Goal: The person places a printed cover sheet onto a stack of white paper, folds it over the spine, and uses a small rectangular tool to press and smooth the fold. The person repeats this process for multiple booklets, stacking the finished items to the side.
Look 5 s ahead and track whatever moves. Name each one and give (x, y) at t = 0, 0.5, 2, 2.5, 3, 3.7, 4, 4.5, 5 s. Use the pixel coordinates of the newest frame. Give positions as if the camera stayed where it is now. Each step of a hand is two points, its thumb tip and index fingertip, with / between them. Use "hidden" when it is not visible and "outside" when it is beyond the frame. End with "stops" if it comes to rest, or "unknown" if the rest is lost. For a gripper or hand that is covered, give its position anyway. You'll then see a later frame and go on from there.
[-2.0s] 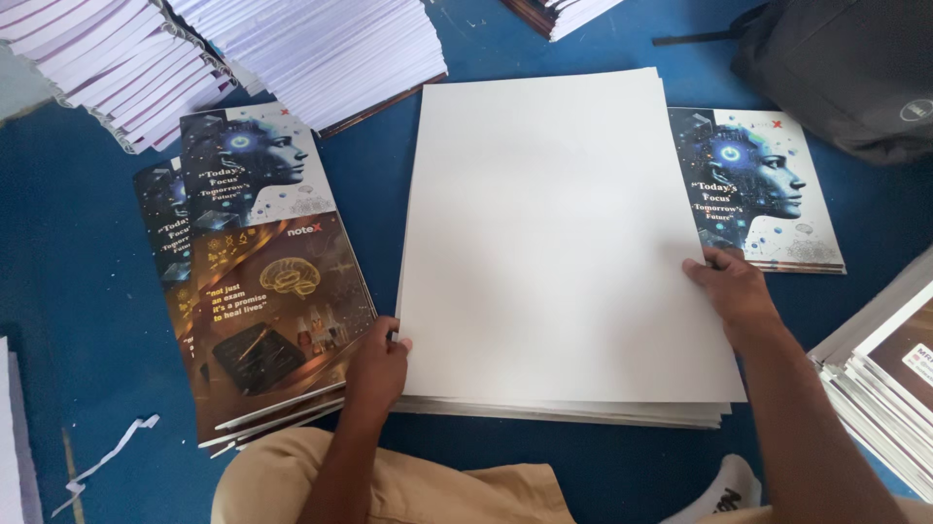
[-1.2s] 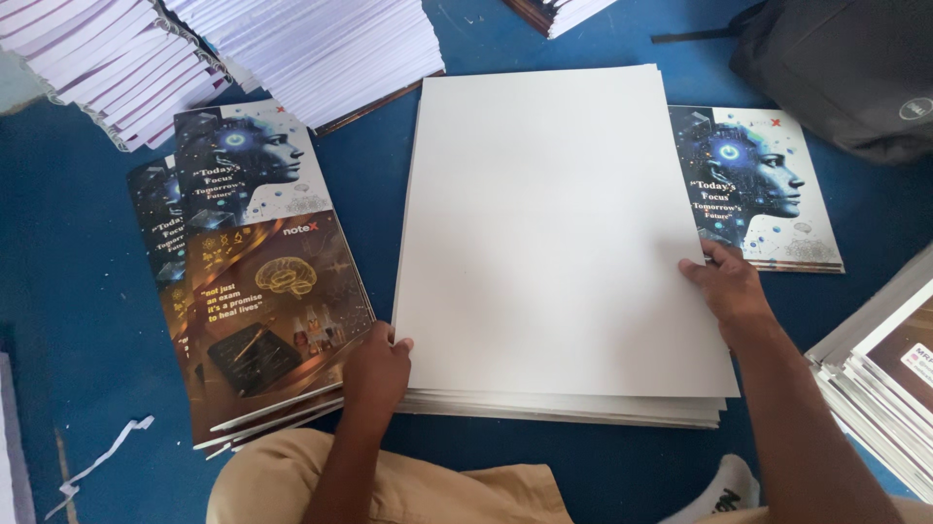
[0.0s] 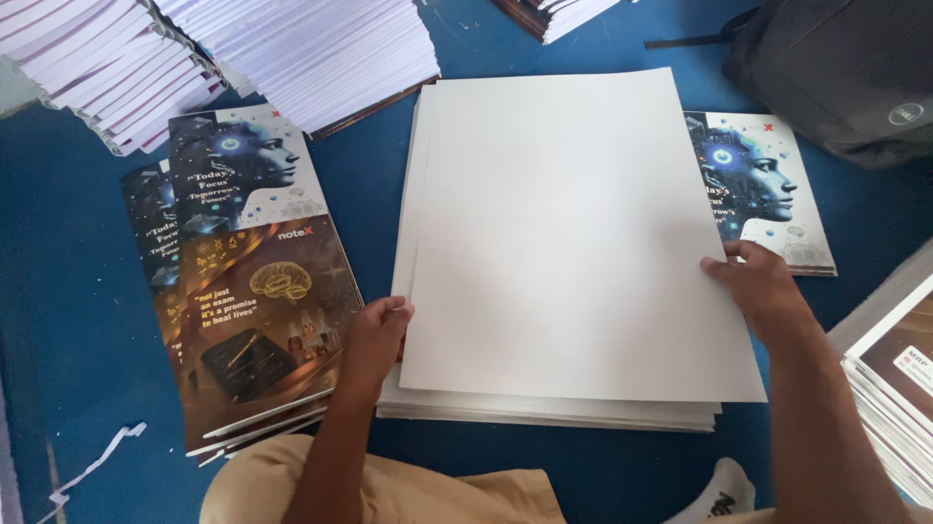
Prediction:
printed cover sheet with white inside: (566, 239) (580, 237) (588, 234) (588, 233) (575, 228) (567, 223) (560, 220) (554, 222) (551, 225)
left hand: (410, 308)/(407, 301) (424, 294)/(420, 278) (475, 295)/(472, 283) (478, 291)/(470, 280) (480, 292)/(474, 288) (479, 295)/(474, 276) (478, 283)/(475, 280) (485, 281)/(477, 283) (489, 288)/(479, 284)
right hand: (704, 262)/(719, 258) (738, 255)/(738, 251) (666, 218)/(700, 191) (608, 237)/(644, 186) (560, 252)/(599, 194) (568, 250)/(601, 192) (553, 261)/(579, 200) (536, 259)/(577, 189) (530, 262)/(566, 200)

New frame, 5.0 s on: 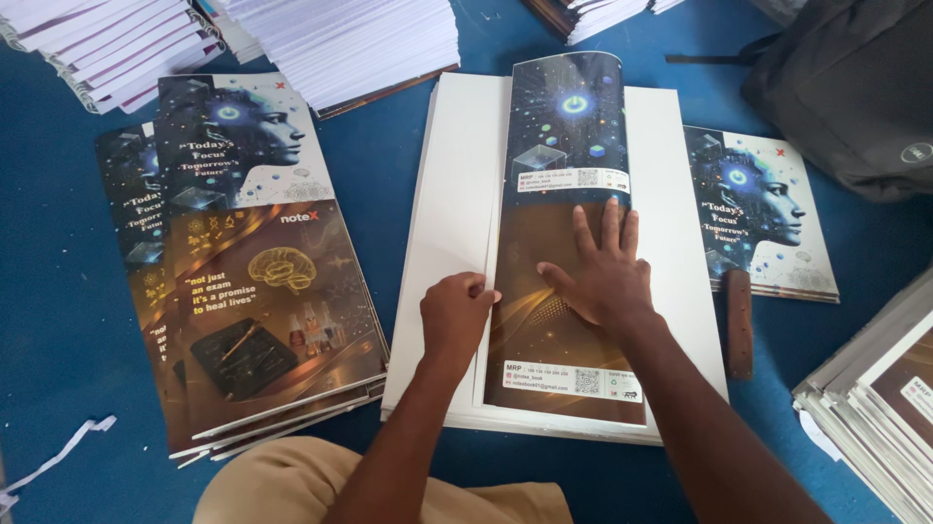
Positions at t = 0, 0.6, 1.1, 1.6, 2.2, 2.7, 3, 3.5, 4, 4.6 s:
left hand: (497, 294)/(485, 289) (496, 293)/(487, 292) (494, 294)/(487, 283) (491, 295)/(488, 285) (509, 284)/(503, 252) (549, 264)/(540, 214) (551, 261)/(541, 227) (553, 260)/(540, 220) (548, 249)/(541, 217) (563, 251)/(543, 214)
right hand: (541, 270)/(580, 208) (538, 272)/(577, 209) (536, 272)/(574, 210) (535, 274)/(572, 214) (533, 272)/(568, 214) (553, 259)/(566, 222) (561, 260)/(565, 222) (558, 260)/(603, 219) (563, 256)/(597, 218) (573, 258)/(598, 220)

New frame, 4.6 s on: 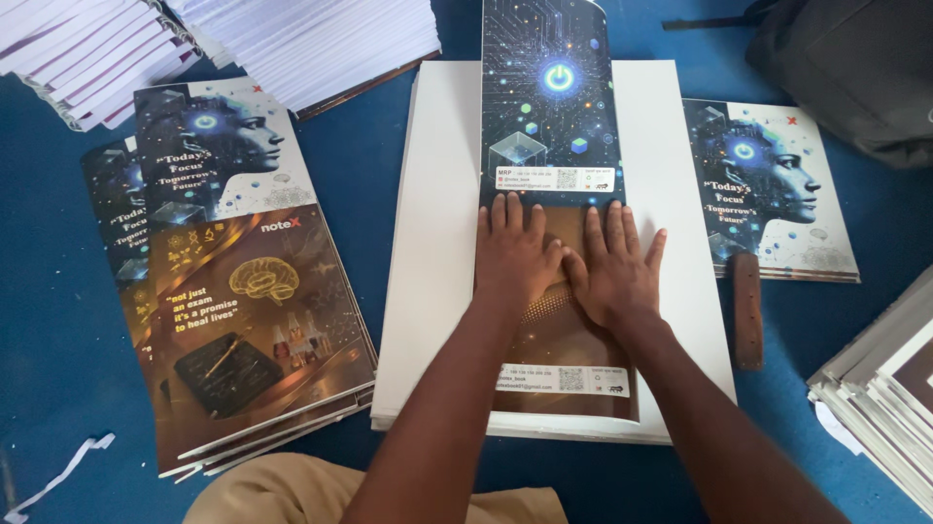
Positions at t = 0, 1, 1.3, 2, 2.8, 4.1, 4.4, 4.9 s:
small rectangular wooden tool: (748, 310) (744, 315) (743, 316) (749, 260) (604, 260) (604, 235) (606, 216) (605, 194)
right hand: (567, 251)/(595, 208) (674, 252)/(672, 237) (728, 278)/(735, 265) (744, 271)/(760, 247) (635, 286)/(603, 252) (638, 258)/(604, 231) (643, 233)/(605, 212) (641, 214)/(605, 193)

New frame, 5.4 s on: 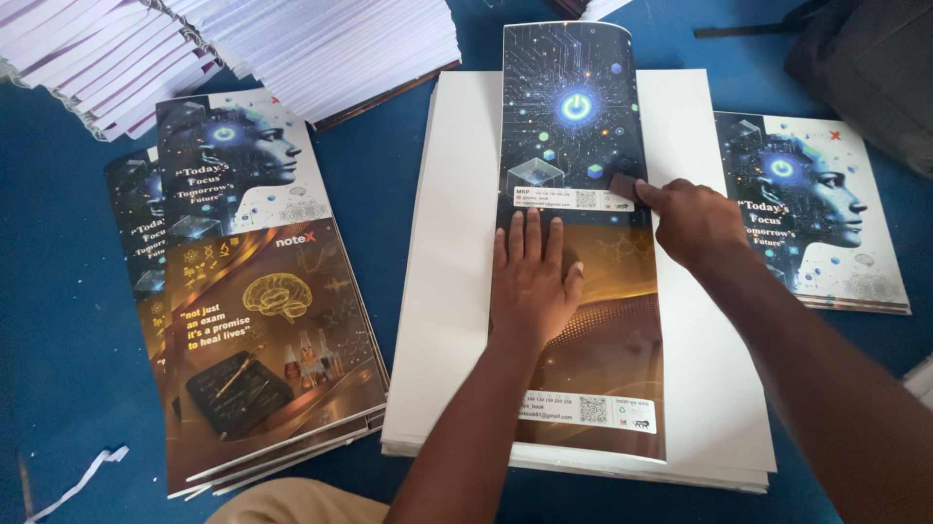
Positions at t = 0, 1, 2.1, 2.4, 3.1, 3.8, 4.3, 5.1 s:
small rectangular wooden tool: (637, 191) (628, 151) (618, 114) (617, 103) (618, 84) (619, 118) (623, 148) (630, 174)
right hand: (670, 208)/(636, 187) (658, 174)/(629, 150) (640, 136)/(620, 116) (634, 125)/(619, 109) (628, 108)/(620, 92) (645, 134)/(635, 126) (657, 164)/(642, 149) (652, 181)/(633, 153)

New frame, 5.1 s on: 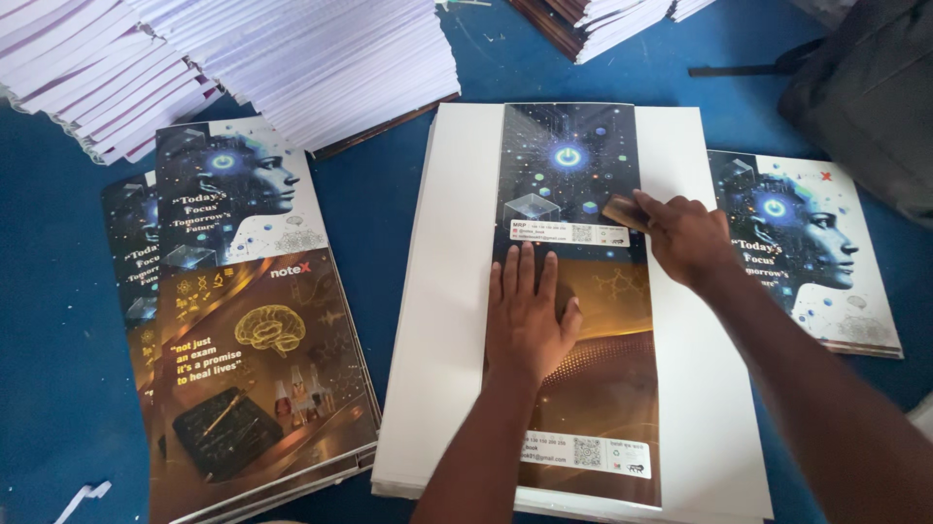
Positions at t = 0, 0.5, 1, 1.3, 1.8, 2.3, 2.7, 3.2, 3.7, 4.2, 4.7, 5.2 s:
small rectangular wooden tool: (633, 215) (632, 240) (638, 273) (638, 291) (642, 315) (641, 352) (640, 375) (640, 399) (646, 431) (647, 472) (647, 508) (652, 521)
right hand: (655, 224)/(636, 195) (641, 247)/(640, 216) (638, 276)/(638, 244) (640, 289)/(639, 257) (646, 311)/(640, 277) (646, 341)/(637, 306) (645, 361)/(635, 327) (646, 382)/(632, 351) (652, 408)/(631, 377) (648, 447)/(623, 409) (647, 482)/(621, 447) (652, 496)/(627, 462)

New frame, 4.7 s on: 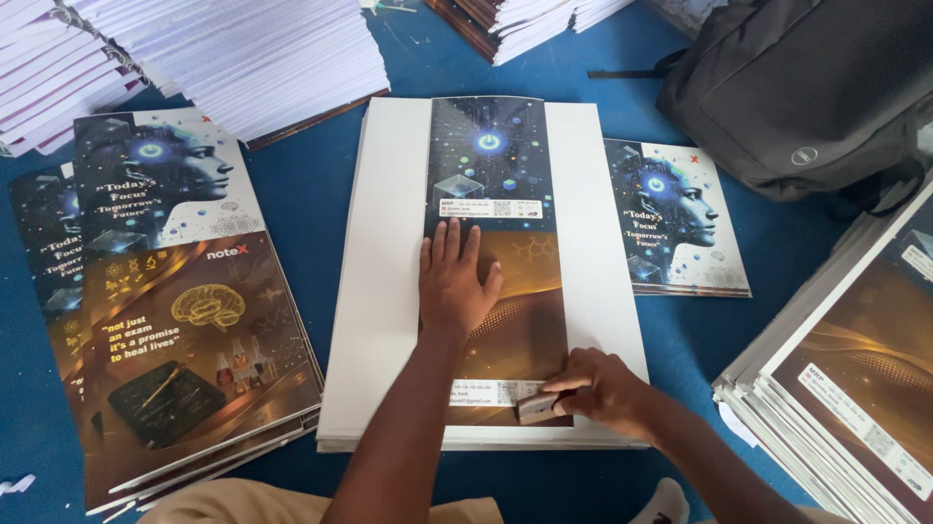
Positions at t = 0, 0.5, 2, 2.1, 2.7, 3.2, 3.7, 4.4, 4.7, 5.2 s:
printed cover sheet with white inside: (491, 246) (492, 246) (490, 243) (490, 244) (492, 244) (492, 245) (495, 245) (486, 244) (484, 239) (459, 235)
small rectangular wooden tool: (547, 406) (550, 416) (662, 355) (686, 347) stops
left hand: (494, 265)/(473, 227) (495, 265)/(474, 226) (492, 263)/(471, 226) (491, 264)/(470, 226) (493, 266)/(472, 227) (493, 266)/(471, 226) (496, 265)/(470, 224) (554, 286)/(524, 228) (551, 259)/(519, 210) (487, 231)/(468, 160)
right hand: (556, 413)/(535, 387) (560, 422)/(540, 399) (647, 303)/(668, 298) (633, 300)/(654, 288) (570, 328)/(581, 302) (564, 328)/(583, 301) (565, 322)/(585, 302) (558, 325)/(587, 300) (558, 332)/(590, 301) (559, 333)/(590, 299)

